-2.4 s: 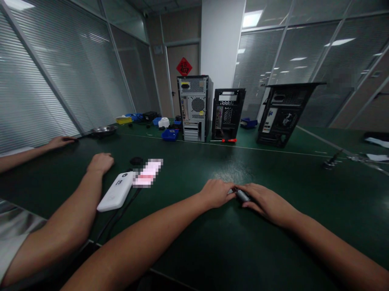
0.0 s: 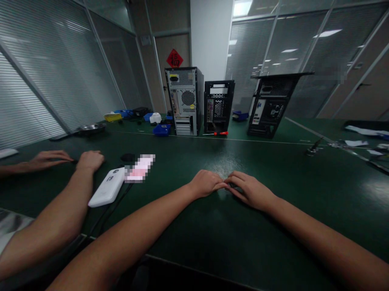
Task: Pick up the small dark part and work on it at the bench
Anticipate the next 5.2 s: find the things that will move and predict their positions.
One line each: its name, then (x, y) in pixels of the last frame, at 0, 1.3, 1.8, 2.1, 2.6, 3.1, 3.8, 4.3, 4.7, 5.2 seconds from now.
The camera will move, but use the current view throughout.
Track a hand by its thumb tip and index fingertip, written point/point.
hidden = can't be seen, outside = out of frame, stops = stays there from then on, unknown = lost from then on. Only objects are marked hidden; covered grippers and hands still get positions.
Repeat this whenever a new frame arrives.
small dark metallic part: (232, 185) (312, 160) (322, 163) (319, 164) (286, 164) (229, 182) (239, 170) (231, 177) stops
left hand: (228, 187)/(219, 188) (227, 185)/(216, 189) (227, 185)/(216, 190) (227, 185)/(216, 190) (225, 183)/(218, 186) (224, 181)/(222, 178) (222, 176)/(222, 175) (226, 181)/(224, 179) stops
right hand: (230, 190)/(225, 184) (308, 160)/(309, 158) (318, 163)/(319, 162) (311, 165)/(317, 162) (282, 166)/(280, 153) (234, 186)/(223, 178) (241, 174)/(234, 165) (236, 183)/(227, 173) (237, 185)/(226, 175) (237, 186)/(226, 175)

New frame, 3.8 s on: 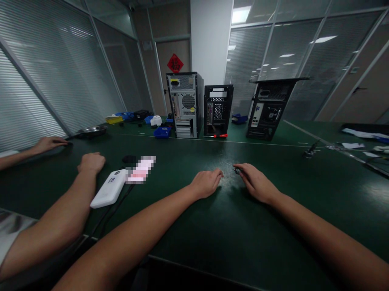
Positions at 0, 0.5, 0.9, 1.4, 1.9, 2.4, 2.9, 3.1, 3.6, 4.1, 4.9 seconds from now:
small dark metallic part: (238, 171) (231, 179) (230, 180) (230, 180) (232, 185) (240, 177) (317, 164) (320, 165) (312, 167) (249, 171) (241, 169)
left hand: (222, 177)/(222, 176) (226, 182)/(224, 180) (227, 185)/(225, 181) (227, 184)/(224, 181) (230, 190)/(218, 186) (230, 190)/(216, 188) (228, 188)/(216, 188) (228, 187)/(216, 188) (227, 187)/(216, 188) (227, 183)/(221, 184) (224, 177)/(223, 178)
right hand: (241, 175)/(233, 166) (236, 184)/(227, 174) (236, 186)/(225, 176) (237, 187)/(225, 176) (231, 190)/(225, 186) (240, 180)/(235, 175) (305, 167)/(313, 163) (308, 167)/(317, 165) (304, 168)/(309, 164) (248, 174)/(241, 165) (241, 174)/(237, 164)

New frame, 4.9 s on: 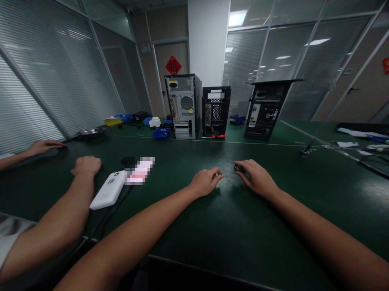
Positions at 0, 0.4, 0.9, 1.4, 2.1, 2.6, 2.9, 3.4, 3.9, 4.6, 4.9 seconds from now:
small dark metallic part: (238, 169) (246, 166) (231, 179) (230, 180) (229, 181) (229, 184) (235, 179) (308, 160) (322, 167) (316, 167) (314, 163)
left hand: (223, 177)/(221, 177) (222, 178)/(220, 179) (224, 183)/(222, 182) (226, 184)/(223, 183) (225, 183)/(222, 183) (225, 181)/(220, 186) (226, 181)/(224, 184) stops
right hand: (239, 174)/(235, 164) (245, 171)/(242, 163) (232, 186)/(227, 179) (232, 186)/(227, 180) (230, 187)/(225, 180) (229, 189)/(222, 180) (232, 183)/(228, 175) (298, 164)/(306, 160) (312, 169)/(317, 165) (307, 168)/(312, 165) (310, 163)/(313, 158)

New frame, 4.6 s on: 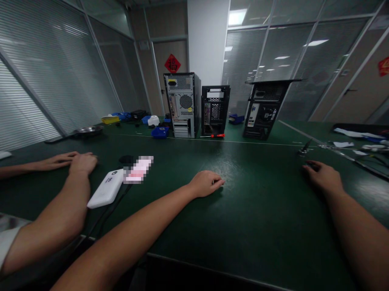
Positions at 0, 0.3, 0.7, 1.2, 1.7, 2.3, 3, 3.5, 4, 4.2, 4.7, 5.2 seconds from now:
small dark metallic part: (312, 167) (311, 162) (272, 165) (229, 183) (236, 174) (228, 180) (229, 180) (227, 181) (258, 164) (295, 162) (313, 165) (305, 165)
right hand: (304, 167)/(309, 164) (307, 163)/(310, 158) (264, 165)/(261, 155) (228, 189)/(221, 180) (236, 176)/(230, 168) (228, 185)/(223, 179) (229, 185)/(222, 178) (224, 189)/(223, 182) (253, 166)/(251, 164) (286, 162)/(286, 160) (307, 165)/(308, 163) (299, 169)/(305, 162)

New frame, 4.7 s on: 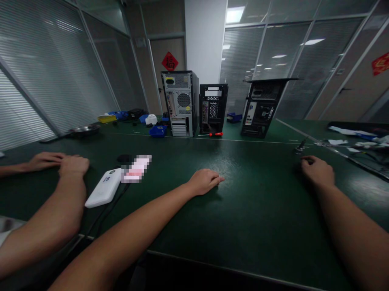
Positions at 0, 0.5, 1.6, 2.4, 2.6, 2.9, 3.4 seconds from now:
small dark metallic part: (309, 162) (301, 163) (224, 176) (229, 175) (227, 179) stops
left hand: (224, 180)/(217, 185) (223, 179)/(216, 185) (219, 177)/(217, 177) (220, 177)/(220, 175) (221, 178)/(220, 180) stops
right hand: (303, 162)/(304, 161) (295, 166)/(301, 160) (228, 180)/(219, 171) (227, 179)/(226, 175) (224, 183)/(224, 179) stops

